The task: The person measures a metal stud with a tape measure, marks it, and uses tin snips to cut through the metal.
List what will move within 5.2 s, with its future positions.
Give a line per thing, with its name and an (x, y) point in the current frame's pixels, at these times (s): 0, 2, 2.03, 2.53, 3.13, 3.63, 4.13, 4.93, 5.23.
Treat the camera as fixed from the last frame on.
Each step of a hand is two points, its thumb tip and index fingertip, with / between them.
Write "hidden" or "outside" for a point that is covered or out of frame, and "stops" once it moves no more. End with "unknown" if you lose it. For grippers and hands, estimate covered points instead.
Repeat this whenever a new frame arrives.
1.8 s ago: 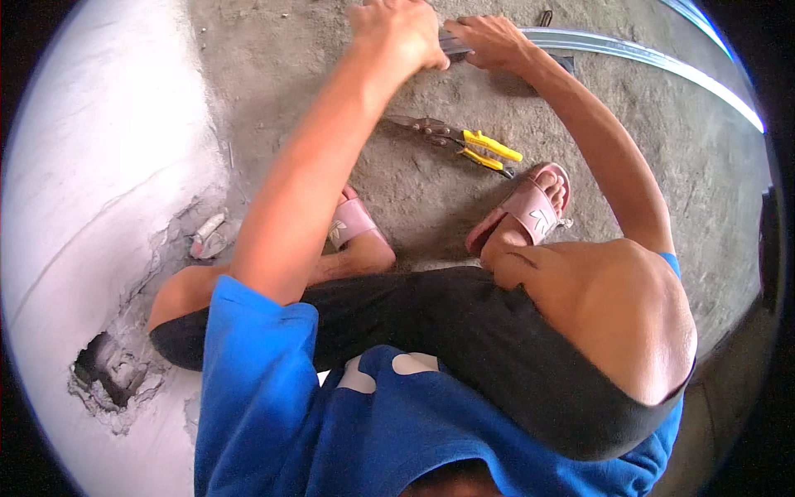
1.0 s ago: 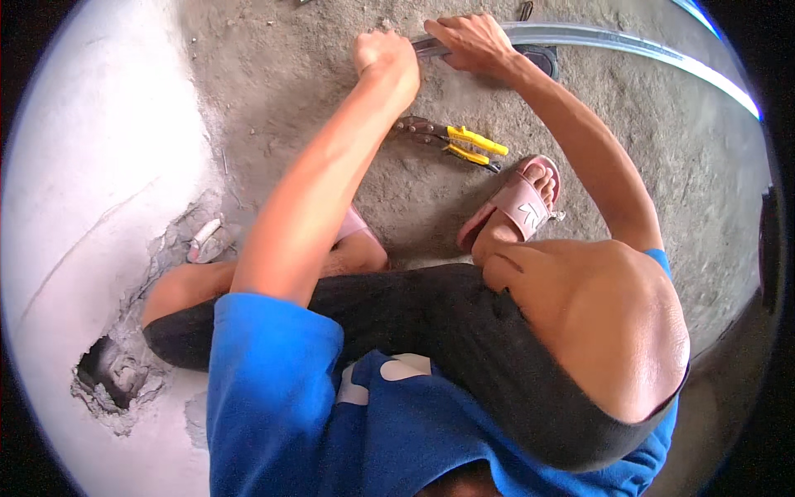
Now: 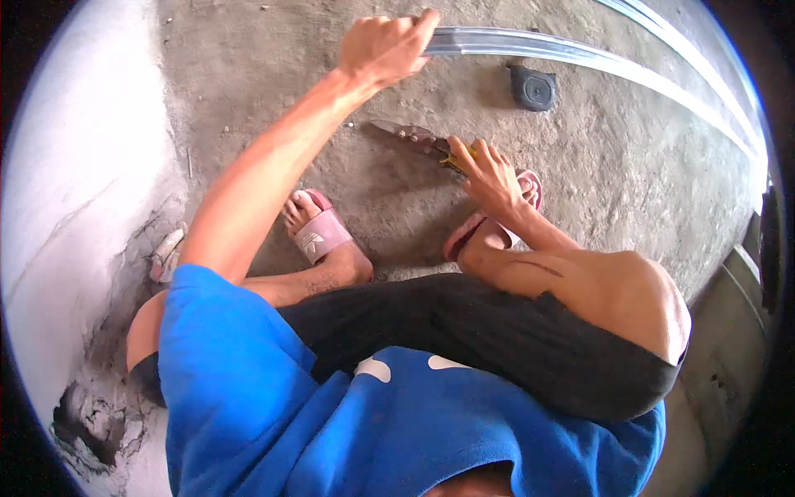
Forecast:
long silver metal stud: (571, 52) (609, 72) (613, 76) (615, 74) (617, 76) (623, 78) (627, 75) stops
yellow-handled tin snips: (437, 147) (507, 131) (510, 132) (515, 135) (514, 130) (512, 132) (514, 128) stops
left hand: (420, 54)/(421, 26) (465, 63)/(466, 37) (466, 64)/(466, 39) (467, 67)/(472, 40) (471, 64)/(483, 39) (479, 64)/(488, 40) (484, 60)/(482, 42) (489, 62)/(477, 38) (487, 65)/(477, 47)
right hand: (469, 174)/(450, 139) (496, 173)/(500, 156) (497, 174)/(502, 157) (504, 184)/(508, 165) (500, 177)/(512, 148) (496, 176)/(508, 150) (495, 166)/(504, 149) (497, 161)/(506, 159) (493, 157)/(505, 149)

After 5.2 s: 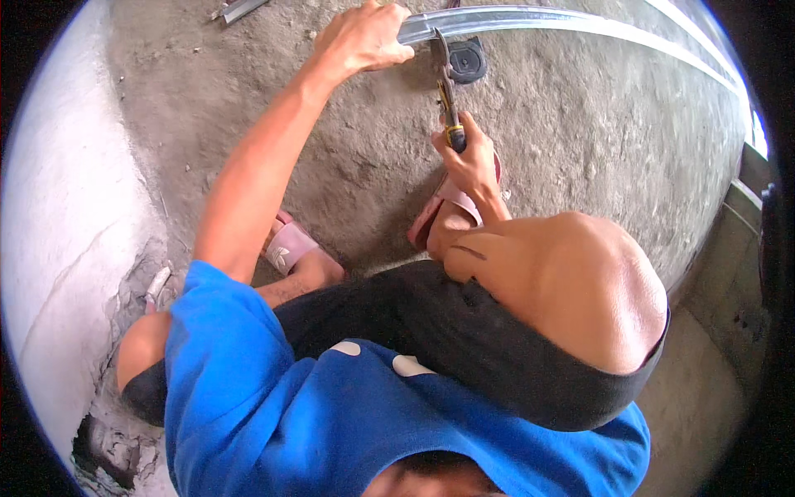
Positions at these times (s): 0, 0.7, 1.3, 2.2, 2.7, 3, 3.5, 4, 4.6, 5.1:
long silver metal stud: (559, 20) (557, 30) (573, 43) (499, 55) (540, 52) (546, 45) (557, 29) (565, 24) (580, 30) (578, 33)
yellow-handled tin snips: (447, 97) (447, 114) (460, 125) (465, 124) (467, 125) (466, 121) (456, 104) (460, 154) (485, 133) (475, 115)
left hand: (401, 46)/(391, 31) (411, 63)/(405, 37) (409, 79)/(407, 51) (422, 74)/(416, 46) (422, 76)/(415, 53) (417, 73)/(410, 52) (410, 55)/(401, 39) (411, 45)/(407, 23) (413, 46)/(404, 26) (414, 54)/(408, 37)
right hand: (437, 137)/(449, 126) (433, 160)/(439, 122) (450, 176)/(459, 165) (457, 156)/(464, 161) (460, 171)/(465, 167) (459, 173)/(462, 167) (464, 158)/(470, 146) (485, 203)/(485, 168) (491, 195)/(499, 140) (481, 181)/(491, 119)

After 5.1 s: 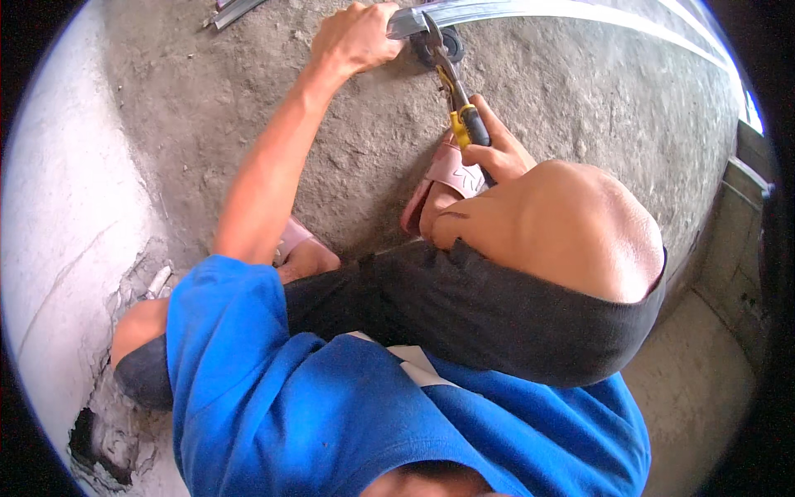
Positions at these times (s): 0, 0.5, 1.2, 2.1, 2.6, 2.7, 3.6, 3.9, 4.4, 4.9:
long silver metal stud: (547, 7) (551, 10) outside outside outside outside outside (535, 5) (528, 11) (525, 11)
yellow-handled tin snips: (456, 94) (450, 90) (442, 83) (439, 113) (435, 90) (436, 90) (455, 109) (458, 105) (448, 118) (440, 104)
short metal stud piece: hidden hidden hidden (386, 37) (379, 35) (381, 35) (372, 35) (385, 44) (388, 55) (388, 55)
left hand: (393, 42)/(387, 28) (397, 42)/(393, 26) (388, 43)/(388, 28) (379, 46)/(381, 30) (376, 48)/(370, 38) (376, 50)/(370, 40) (384, 47)/(369, 23) (400, 55)/(391, 35) (399, 68)/(393, 39) (394, 61)/(391, 38)
right hand: (467, 157)/(472, 98) (448, 141)/(449, 121) (433, 128)/(443, 126) (445, 164)/(446, 155) (440, 139)/(440, 131) (438, 138)/(438, 125) (477, 160)/(462, 138) (477, 157)/(467, 140) (459, 165)/(457, 135) (449, 149)/(455, 125)

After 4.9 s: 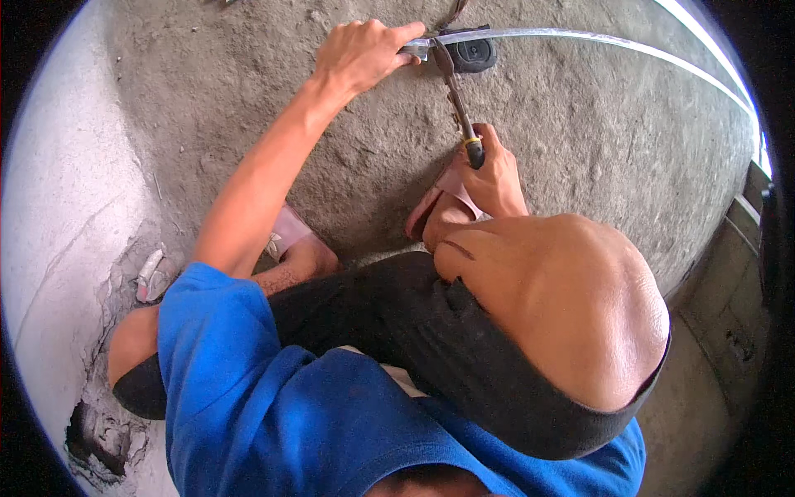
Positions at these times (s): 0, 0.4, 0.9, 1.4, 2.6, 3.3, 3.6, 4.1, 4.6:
long silver metal stud: (578, 35) (585, 48) (606, 47) outside (578, 8) (572, 12) stops
yellow-handled tin snips: (460, 109) (464, 110) (460, 99) (462, 91) (512, 114) (482, 15) (485, 14) (486, 12) (488, 1)
short metal stud piece: (410, 48) (417, 51) (411, 40) (417, 32) (277, 41) stops
left hand: (418, 59)/(417, 33) (419, 61)/(420, 38) (413, 48)/(415, 21) (415, 41)/(419, 17) (423, 27)/(427, 1) (358, 28)/(343, 14) (356, 37)/(342, 24) (360, 47)/(344, 36) (361, 47)/(347, 32)
right hand: (463, 160)/(473, 134) (461, 157)/(474, 141) (450, 133)/(473, 130) (455, 127)/(467, 140) (523, 144)/(541, 122) (521, 11)/outside (533, 7)/outside (528, 7)/outside (529, 7)/outside

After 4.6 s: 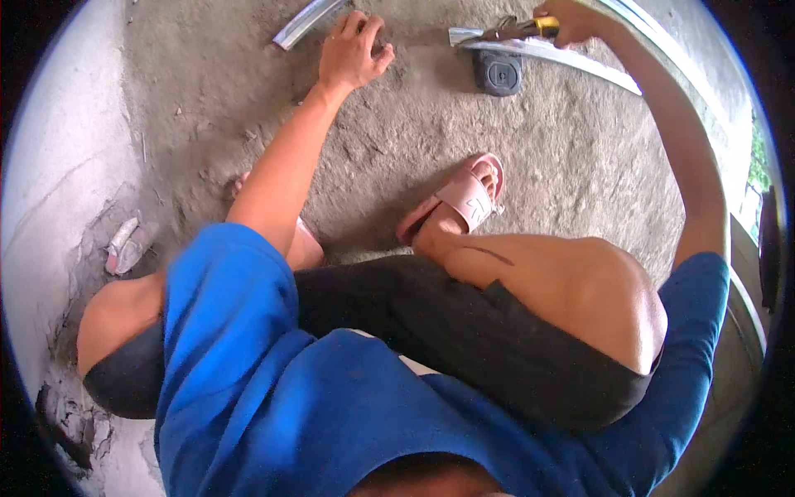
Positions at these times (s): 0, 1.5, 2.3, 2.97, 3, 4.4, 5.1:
long silver metal stud: (615, 77) (615, 77) (615, 77) (637, 85) (638, 86) (599, 60) (539, 62)
yellow-handled tin snips: (519, 30) (510, 37) (518, 41) (551, 170) (550, 172) (549, 193) (447, 114)
left hand: (389, 45)/(380, 26) (388, 46)/(379, 23) (391, 45)/(384, 25) (458, 50)/(468, 25) (457, 49)/(466, 24) (340, 33)/outside (389, 44)/(395, 36)
right hand: (556, 45)/(544, 25) (551, 37)/(532, 5) (555, 62)/(537, 30) (539, 197)/(568, 184) (539, 196)/(566, 187) (527, 206)/(555, 191) (446, 137)/(440, 146)

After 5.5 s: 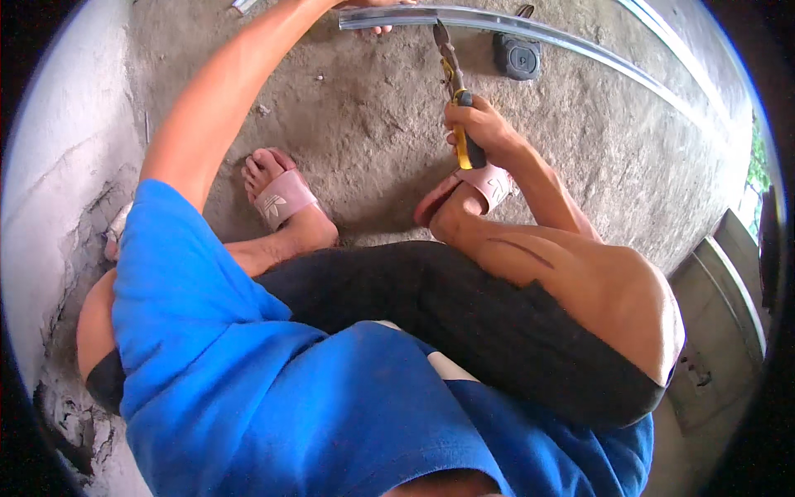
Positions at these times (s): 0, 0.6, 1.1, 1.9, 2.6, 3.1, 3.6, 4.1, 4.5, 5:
long silver metal stud: (559, 37) (560, 38) (580, 44) (586, 42) (589, 46) (595, 44) (597, 41) stops
yellow-handled tin snips: (456, 89) (455, 91) (464, 93) (483, 98) (465, 93) (457, 78) (456, 76) stops
left hand: (413, 9)/(407, 12) (408, 9)/(403, 19) (439, 13)/(413, 30) (446, 8)/(405, 3) (433, 17)/(406, 6) (434, 12)/(399, 1) (434, 6)/outside (433, 2)/outside outside outside
right hand: (446, 117)/(447, 118) (442, 116)/(448, 124) (441, 111)/(451, 124) (466, 120)/(466, 133) (449, 120)/(455, 118) (442, 109)/(456, 105) (440, 106)/(452, 98) stops

